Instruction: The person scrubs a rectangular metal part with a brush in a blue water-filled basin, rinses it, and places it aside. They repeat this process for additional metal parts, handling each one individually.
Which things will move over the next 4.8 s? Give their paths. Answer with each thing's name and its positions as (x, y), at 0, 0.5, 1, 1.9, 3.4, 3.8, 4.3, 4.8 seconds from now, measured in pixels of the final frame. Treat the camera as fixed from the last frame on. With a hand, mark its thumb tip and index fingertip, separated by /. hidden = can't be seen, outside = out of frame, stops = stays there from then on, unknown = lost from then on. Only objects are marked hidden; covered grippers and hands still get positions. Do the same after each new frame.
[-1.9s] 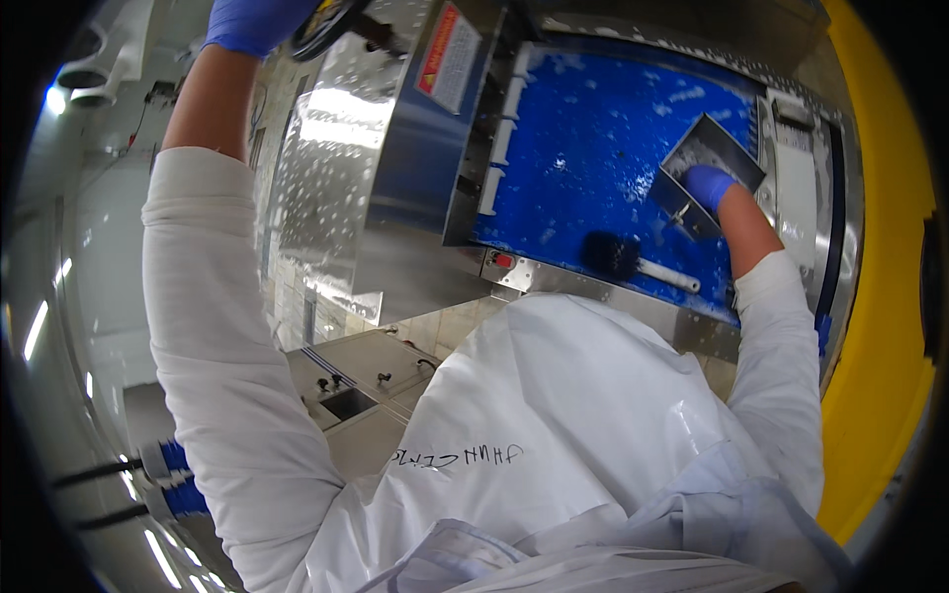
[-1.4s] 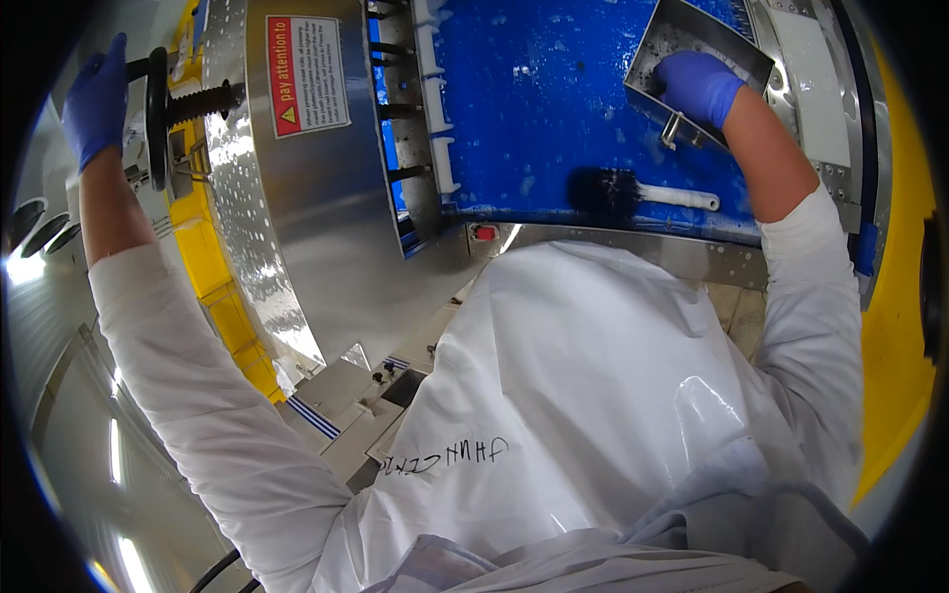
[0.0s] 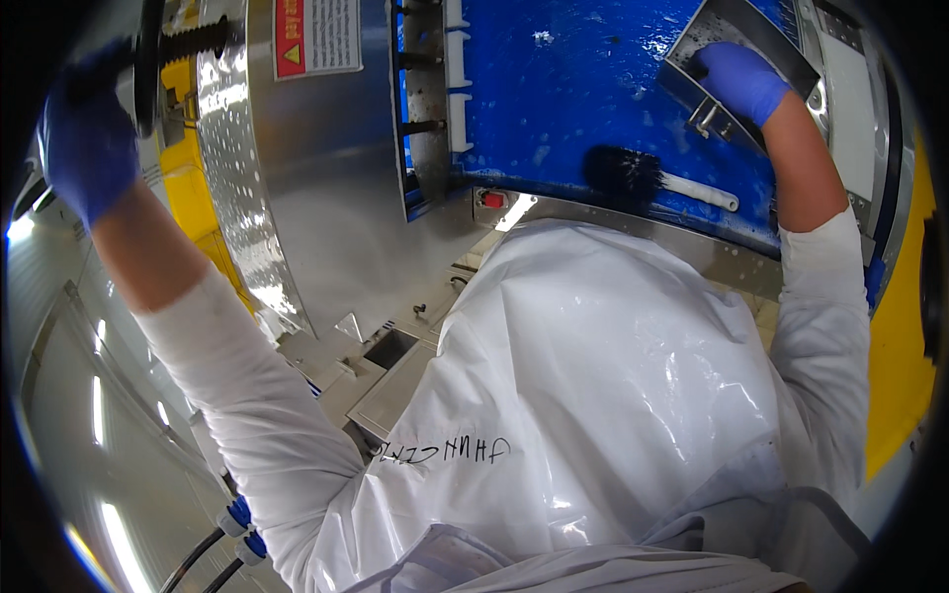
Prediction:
green scouring pad: (694, 67) (705, 52) (433, 151) (657, 58) (708, 74) stops
right hand: (709, 79)/(698, 66) (724, 49)/(708, 29) (469, 162)/(440, 150) (696, 79)/(667, 47) (728, 85)/(710, 62) stops

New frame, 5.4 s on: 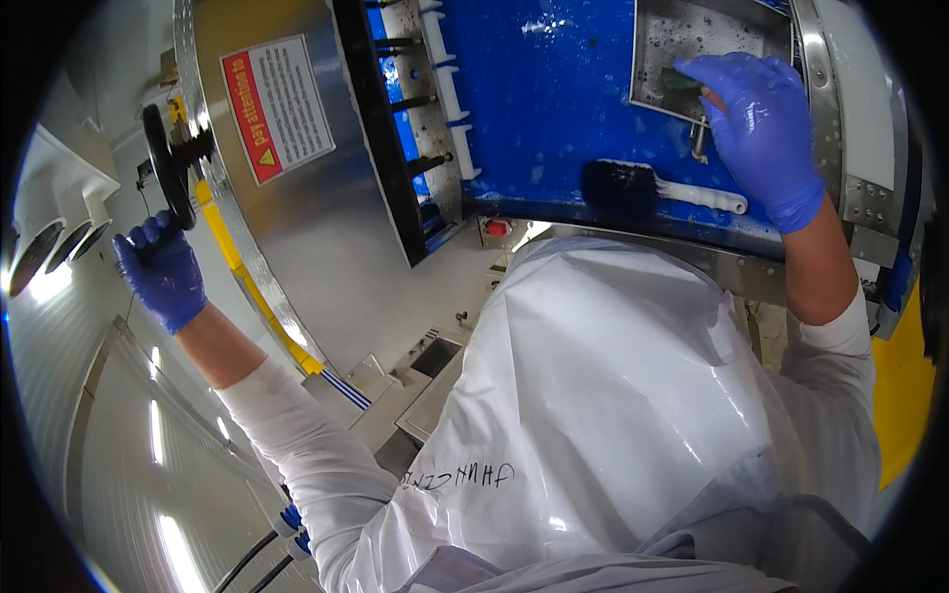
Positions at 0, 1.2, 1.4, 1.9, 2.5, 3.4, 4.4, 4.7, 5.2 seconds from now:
black handwheel with crank handle: (168, 166) (182, 160) (180, 162) (181, 153) (189, 158) (195, 155) (197, 201) hidden hidden
green scouring pad: (681, 83) (679, 81) (672, 80) (684, 73) (681, 70) (673, 72) (663, 41) (659, 1) outside
left hand: (112, 235)/(132, 238) (128, 220)/(149, 221) (117, 136)/(135, 130) (131, 177)/(146, 167) (136, 184)/(149, 175) (115, 126)/(134, 121) (231, 270)/(200, 238) (324, 296)/(274, 278) (324, 304)/(267, 287)
right hand: (715, 89)/(692, 72) (709, 86)/(687, 68) (706, 83)/(683, 64) (711, 77)/(683, 53) (712, 76)/(681, 52) (704, 80)/(681, 60) (688, 45)/(669, 26) (674, 8)/outside outside

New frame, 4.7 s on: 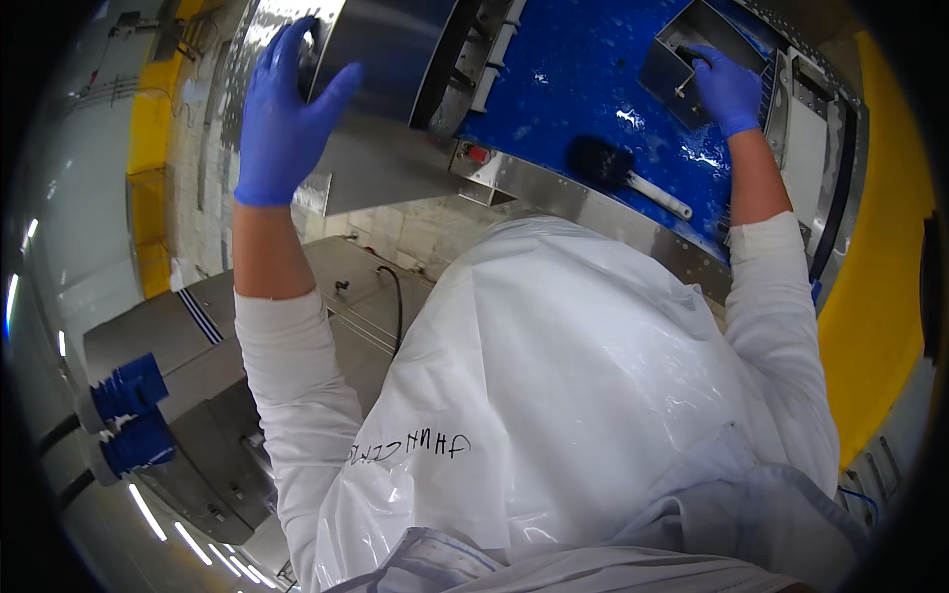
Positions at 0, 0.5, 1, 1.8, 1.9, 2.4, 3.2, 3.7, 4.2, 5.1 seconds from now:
right hand: (698, 63)/(695, 48) (699, 45)/(700, 36) (684, 49)/(684, 55) (489, 42)/(484, 23) (469, 60)/(459, 42) (467, 44)/(460, 37) (463, 13)/(465, 2) (463, 39)/(461, 25) (457, 49)/(455, 41) (441, 105)/(437, 96)

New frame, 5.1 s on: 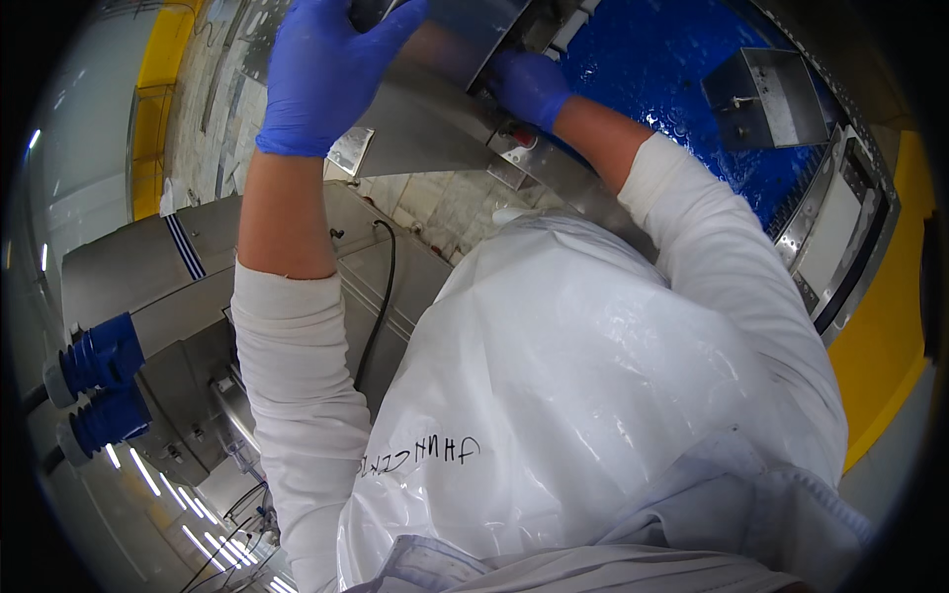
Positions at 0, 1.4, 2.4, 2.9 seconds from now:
right hand: (493, 74)/(490, 63) (512, 74)/(507, 69) (505, 74)/(503, 63) (480, 96)/(472, 84)

